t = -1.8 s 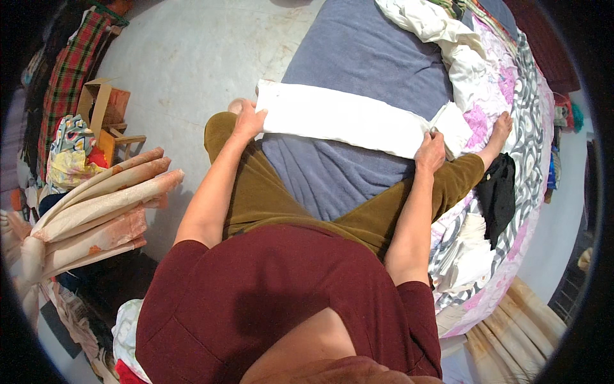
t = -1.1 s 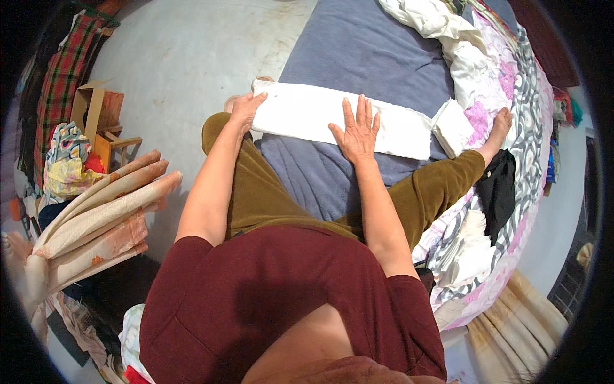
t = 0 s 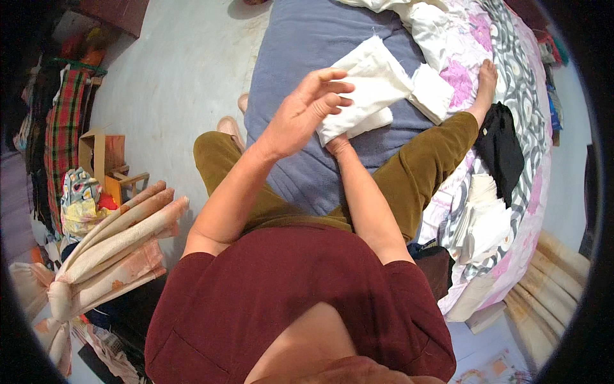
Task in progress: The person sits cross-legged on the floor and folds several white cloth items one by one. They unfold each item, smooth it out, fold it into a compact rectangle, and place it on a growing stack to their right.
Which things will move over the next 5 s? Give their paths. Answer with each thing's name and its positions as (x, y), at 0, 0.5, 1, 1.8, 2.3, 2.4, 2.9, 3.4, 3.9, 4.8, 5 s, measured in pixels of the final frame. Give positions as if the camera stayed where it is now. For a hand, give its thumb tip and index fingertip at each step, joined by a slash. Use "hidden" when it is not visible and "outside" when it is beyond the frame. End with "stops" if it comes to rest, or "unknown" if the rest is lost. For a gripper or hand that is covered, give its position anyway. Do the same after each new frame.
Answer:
folded off-white cloth: (366, 84) (347, 102) (341, 107) (345, 115) (341, 115) (341, 114) (341, 120) (335, 143) (347, 154) (333, 173) (336, 166)
left hand: (337, 96)/(343, 74) (302, 107)/(313, 107) (306, 114)/(307, 108) (316, 136)/(299, 110) (303, 113)/(303, 109) (300, 111)/(302, 108) (319, 139)/(311, 122) (306, 173)/(297, 153) (305, 180)/(305, 157) (284, 198)/(279, 198) (292, 189)/(287, 182)
right hand: (335, 102)/(321, 93) (321, 112)/(315, 104) (334, 116)/(329, 108) (395, 112)/(388, 102) (383, 111)/(385, 105) (387, 112)/(394, 109) (370, 127)/(401, 125) (372, 134)/(368, 122) (366, 168)/(365, 147) (358, 179)/(358, 159) (362, 175)/(359, 155)

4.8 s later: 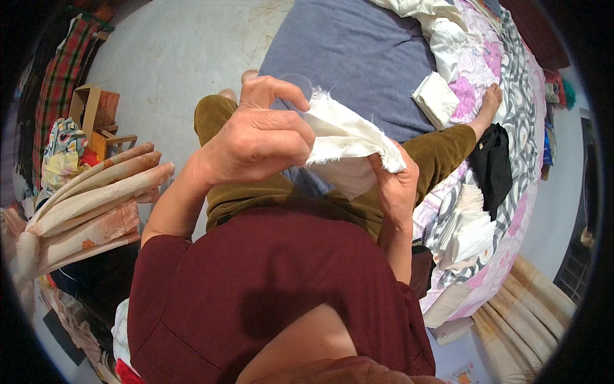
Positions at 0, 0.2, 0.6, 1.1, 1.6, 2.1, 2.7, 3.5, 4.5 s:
folded off-white cloth: (349, 142) (354, 135) (350, 136) (345, 136) (343, 138) (343, 142) (327, 160) (333, 160) (330, 99)
left hand: (298, 158)/(295, 154) (310, 148)/(307, 139) (330, 149)/(335, 125) (307, 128)/(321, 118) (310, 124)/(324, 115) (311, 137)/(313, 129) (297, 132)/(310, 129) (281, 147)/(272, 142) (299, 102)/(304, 88)
right hand: (369, 155)/(371, 137) (374, 152)/(375, 132) (367, 148)/(366, 128) (364, 149)/(364, 128) (361, 154)/(358, 133) (355, 157)/(353, 135) (363, 164)/(350, 144) (384, 155)/(360, 149) (368, 111)/(356, 94)

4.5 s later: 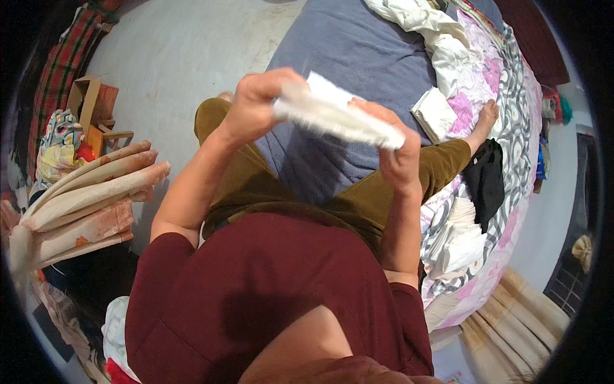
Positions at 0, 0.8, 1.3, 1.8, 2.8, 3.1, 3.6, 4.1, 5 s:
folded off-white cloth: (336, 113) (307, 123) (309, 109) (314, 100) (306, 130) (308, 131) (308, 131) (307, 129) (311, 114)
left hand: (306, 115)/(311, 101) (279, 143)/(292, 137) (292, 101)/(286, 106) (313, 107)/(326, 101) (263, 134)/(278, 106) (287, 114)/(282, 100) (292, 110)/(288, 104) (299, 112)/(297, 109) (305, 71)/(308, 75)
right hand: (372, 127)/(361, 110) (331, 155)/(318, 142) (333, 101)/(334, 107) (322, 95)/(321, 99) (332, 162)/(321, 155) (340, 130)/(342, 121) (333, 117)/(337, 116) (334, 111)/(322, 108) (346, 74)/(330, 73)

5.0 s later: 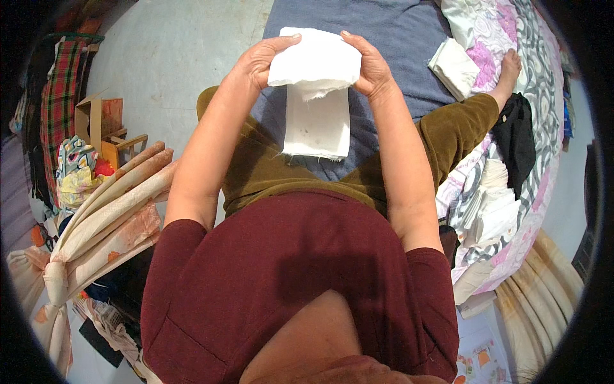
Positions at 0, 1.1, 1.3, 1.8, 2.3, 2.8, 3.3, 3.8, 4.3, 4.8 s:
folded off-white cloth: (316, 84) (317, 85) (318, 86) (319, 54) (318, 46) (316, 45) (315, 48) (311, 46) (438, 99) (501, 222)
left hand: (298, 40)/(304, 42) (299, 52)/(298, 28) (287, 87)/(311, 73) (290, 60)/(293, 64) (285, 54)/(284, 53) (313, 50)/(306, 27) (311, 26)/(311, 22) (312, 33)/(304, 30) (379, 39)/(381, 32) (380, 88)/(381, 84)
right hand: (346, 35)/(327, 36) (349, 67)/(343, 40) (348, 95)/(331, 81) (340, 58)/(344, 67) (344, 51)/(353, 54) (322, 65)/(333, 39) unknown

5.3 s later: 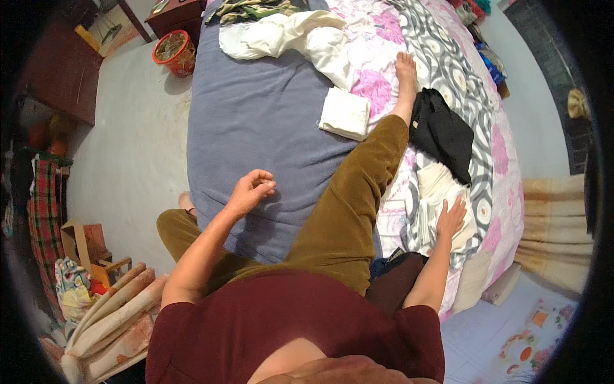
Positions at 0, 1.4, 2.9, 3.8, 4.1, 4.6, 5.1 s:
thin bright white cloth: (328, 53) (257, 92) (253, 175) (248, 194) (231, 163) (193, 135) (180, 124)
left hand: (270, 182)/(271, 177) (228, 155)/(241, 141) (257, 192)/(250, 172) (180, 169)/(185, 157) (120, 125)/(124, 117) (86, 114)/(82, 114) (43, 113)/(50, 121)
right hand: (444, 202)/(460, 195) (310, 105)/(305, 87) (298, 185)/(299, 180) (335, 134)/(328, 131) (320, 84)/(322, 79) (346, 20)/(347, 12) (366, 2)/outside

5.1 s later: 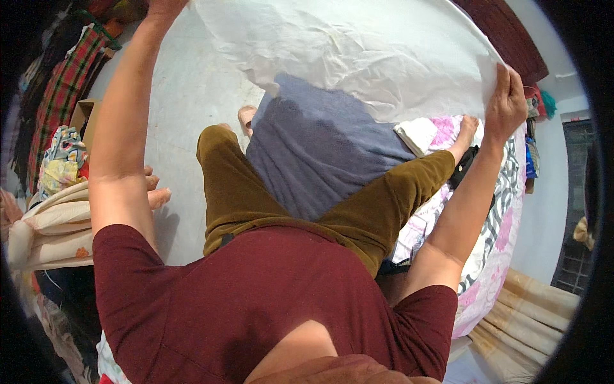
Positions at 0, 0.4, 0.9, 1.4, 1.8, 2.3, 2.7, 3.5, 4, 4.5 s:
thin bright white cloth: (355, 53) (294, 128) (276, 191) (276, 190) (276, 177) (277, 180) (272, 178) (260, 180) (273, 180) (268, 187)
left hand: outside (207, 164)/(201, 168) (229, 127)/(225, 122) (237, 153)/(234, 152) (219, 135)/(215, 136) (207, 134)/(205, 136) (197, 127)/(197, 126) (164, 97)/(169, 99) (219, 118)/(226, 120) (90, 100)/(88, 111)
right hand: (497, 71)/(498, 68) (394, 207)/(396, 205) (315, 147)/(322, 141) (318, 170)/(324, 163) (356, 157)/(364, 154) (380, 168)/(385, 166) (383, 169)/(387, 168) (396, 188)/(402, 183) (244, 170)/(243, 127) (284, 132)/(282, 139)

